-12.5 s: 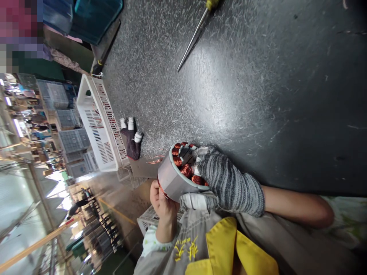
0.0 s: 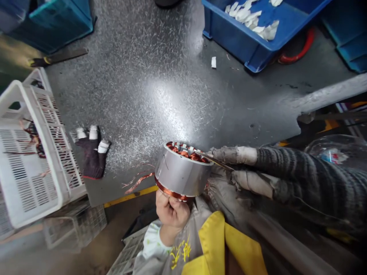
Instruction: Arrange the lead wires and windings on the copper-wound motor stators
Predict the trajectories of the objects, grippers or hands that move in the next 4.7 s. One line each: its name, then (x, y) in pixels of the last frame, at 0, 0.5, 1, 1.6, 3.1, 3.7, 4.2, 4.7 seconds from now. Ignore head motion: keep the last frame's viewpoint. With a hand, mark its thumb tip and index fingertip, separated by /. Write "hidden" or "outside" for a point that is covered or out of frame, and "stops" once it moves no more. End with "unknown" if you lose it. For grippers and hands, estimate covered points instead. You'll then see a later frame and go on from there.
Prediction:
copper-wound motor stator: hidden (181, 173) (179, 170) (172, 167) stops
yellow and black screwdriver: (232, 170) (230, 138) (228, 111) (225, 91) stops

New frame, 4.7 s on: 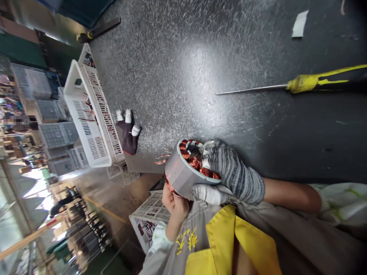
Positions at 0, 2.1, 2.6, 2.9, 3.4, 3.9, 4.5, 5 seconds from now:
copper-wound motor stator: (190, 170) (194, 148) (197, 147) (197, 149) (181, 140) (166, 120) (167, 122) (165, 118)
right hand: (194, 183)/(186, 170) (195, 149)/(199, 139) (201, 152)/(201, 138) (196, 159)/(199, 142) (179, 156)/(183, 147) (157, 122)/(172, 123) (149, 133)/(168, 125) (144, 125)/(168, 119)

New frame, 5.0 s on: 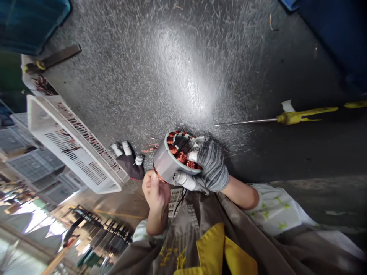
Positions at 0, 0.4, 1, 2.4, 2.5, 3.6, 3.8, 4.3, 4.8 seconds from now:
left hand: (155, 175)/(158, 181) (159, 175)/(162, 179) (157, 175)/(158, 181) (160, 188)/(162, 175) (160, 185)/(161, 172) (148, 176)/(156, 169) (155, 169)/(162, 170) (159, 179)/(162, 181) (158, 179)/(162, 183)
right hand: (168, 184)/(181, 160) (171, 185)/(174, 160) (172, 183)/(175, 157) (182, 150)/(188, 153) (182, 151)/(189, 154) (180, 159)/(191, 158) (179, 163)/(188, 157) (173, 178)/(179, 162) (171, 182)/(175, 159)

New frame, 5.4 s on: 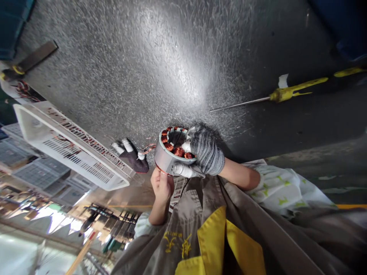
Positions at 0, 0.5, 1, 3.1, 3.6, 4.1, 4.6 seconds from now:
left hand: (164, 170)/(168, 164) (164, 171)/(166, 171) (167, 170)/(165, 163) (164, 171)/(167, 171) (165, 170)/(169, 171) (171, 187)/(173, 179) (174, 176)/(181, 176)

